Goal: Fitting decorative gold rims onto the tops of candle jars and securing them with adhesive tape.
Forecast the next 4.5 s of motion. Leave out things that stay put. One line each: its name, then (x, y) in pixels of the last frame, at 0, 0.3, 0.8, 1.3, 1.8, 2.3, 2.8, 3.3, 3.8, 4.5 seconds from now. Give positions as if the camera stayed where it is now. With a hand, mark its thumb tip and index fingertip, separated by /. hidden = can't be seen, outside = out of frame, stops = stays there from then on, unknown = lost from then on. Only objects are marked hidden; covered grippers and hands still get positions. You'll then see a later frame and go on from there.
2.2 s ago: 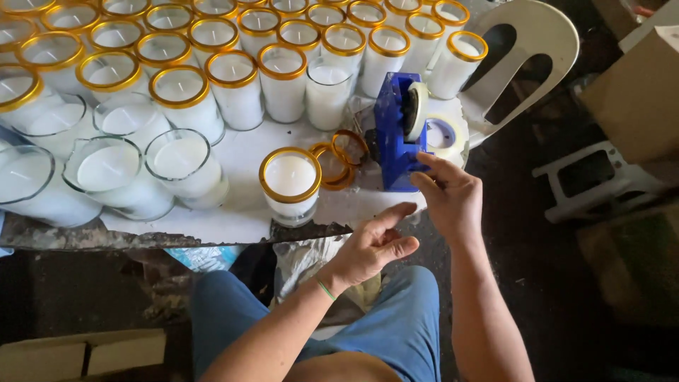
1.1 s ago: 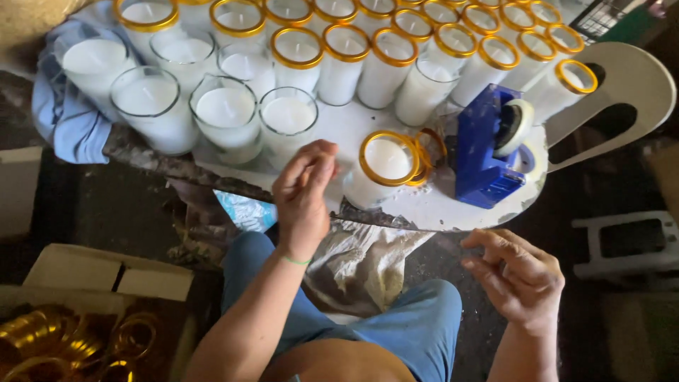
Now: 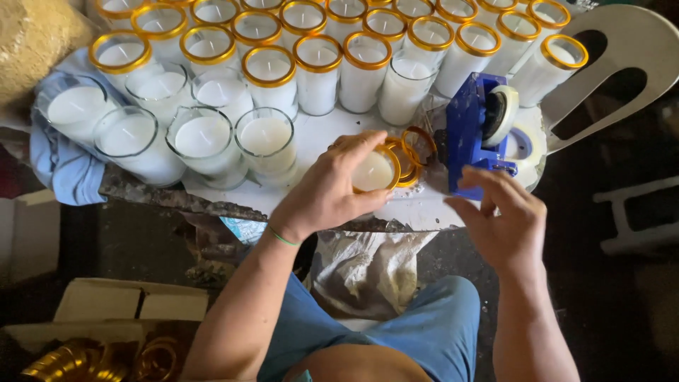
white candle jar with gold rim: (371, 175) (362, 178) (355, 175) (356, 169) (355, 172) (357, 187) (365, 180) (359, 182) (358, 184) (385, 154)
clear tape strip: (426, 185) (411, 199) (386, 222) (389, 224) (391, 227) hidden hidden hidden hidden hidden
left hand: (386, 194)/(388, 136) (368, 205)/(347, 116) (382, 197)/(375, 180) (376, 201)/(342, 146) (379, 190)/(328, 139) (369, 223)/(347, 142) (375, 209)/(352, 141) (375, 227)/(344, 141) (376, 225)/(350, 153) (371, 186)/(381, 134)
right hand: (446, 193)/(461, 177) (400, 166)/(381, 158) (391, 239)/(391, 222) (377, 180)/(374, 164) (398, 231)/(397, 236) (379, 189)/(387, 156) (397, 154)/(386, 144) (378, 196)/(366, 162) (371, 201)/(350, 180) (451, 221)/(453, 201)

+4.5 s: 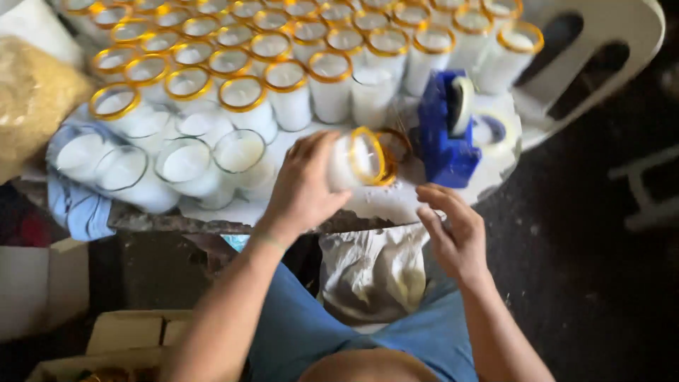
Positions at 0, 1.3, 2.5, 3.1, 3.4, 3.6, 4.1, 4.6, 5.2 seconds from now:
white candle jar with gold rim: (352, 160) (339, 178) (335, 185) stops
clear tape strip: hidden hidden hidden hidden hidden (441, 191) (352, 225) (341, 220) (359, 201)
left hand: (343, 191)/(341, 143) (362, 208)/(324, 148) (454, 220)/(470, 192) (460, 236)/(469, 211) (454, 253)/(451, 207) (415, 235)/(416, 203) (373, 251)/(360, 216) (278, 200)/(280, 194) (307, 166)/(296, 156)
right hand: (418, 213)/(418, 195) (368, 163)/(361, 151) (478, 310)/(499, 313) (465, 174)/(464, 157) (471, 182)/(463, 159) (447, 200)/(446, 166) (368, 232)/(352, 207) (411, 238)/(413, 226) (413, 230)/(418, 223)

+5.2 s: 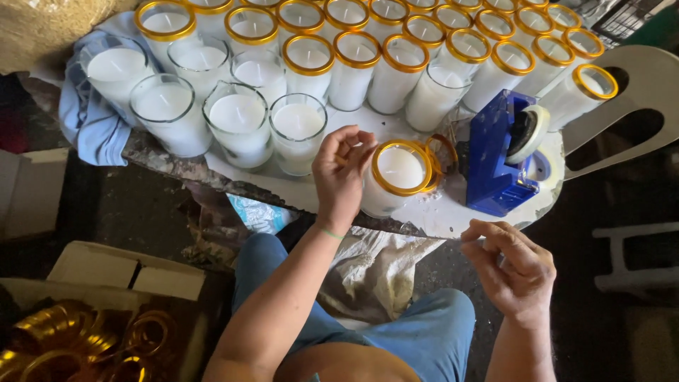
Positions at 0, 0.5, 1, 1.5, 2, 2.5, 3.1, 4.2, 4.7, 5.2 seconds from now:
white candle jar with gold rim: (395, 177) (395, 172) (388, 172) (389, 169) (383, 184) (386, 175) (397, 177) (357, 197) (360, 193) (347, 188)
gold rim ring: (441, 154) (441, 154) (441, 154) (441, 154) (441, 154) (442, 151) (454, 147) (392, 192) (430, 170) (434, 172)
clear tape strip: (419, 199) (427, 242) (418, 233) (409, 223) hidden hidden hidden hidden hidden hidden
left hand: (371, 147)/(361, 133) (417, 198)/(381, 142) (382, 197)/(369, 131) (408, 199)/(382, 157) (381, 220)/(384, 166) (397, 214)/(392, 128) (407, 215)/(410, 135) (370, 221)/(343, 164) (366, 223)/(334, 166) (349, 223)/(310, 179)
right hand: (467, 244)/(480, 240) (441, 265)/(461, 256) (426, 171)/(418, 162) (414, 238)/(416, 233) (400, 201)/(414, 146) (449, 160)/(455, 147) (464, 172)/(467, 163) (399, 210)/(447, 171) (404, 200)/(458, 159) (417, 200)/(460, 173)

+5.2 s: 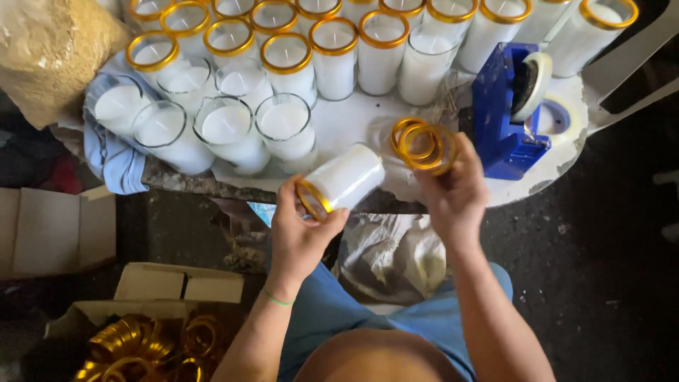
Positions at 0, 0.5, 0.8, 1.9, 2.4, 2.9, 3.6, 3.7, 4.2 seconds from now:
white candle jar with gold rim: (342, 180) (335, 177) (341, 181) (344, 183) (346, 181) (358, 176) (634, 162) outside (578, 43)
gold rim ring: (429, 149) (356, 182) (365, 172) (363, 173) (376, 169) (423, 144) stops
left hand: (344, 215)/(303, 178) (343, 213)/(304, 177) (351, 218)/(316, 182) (351, 219)/(319, 190) (347, 215)/(322, 195) (363, 206)/(328, 151) (412, 193)/(392, 137) (406, 186)/(390, 140) (401, 184)/(387, 148)
right hand: (412, 180)/(452, 145) (356, 203)/(386, 147) (380, 189)/(393, 168) (381, 187)/(398, 155) (372, 192)/(410, 141) (422, 167)/(446, 130) (586, 201)/(655, 140) (636, 146)/outside (537, 55)/(595, 29)

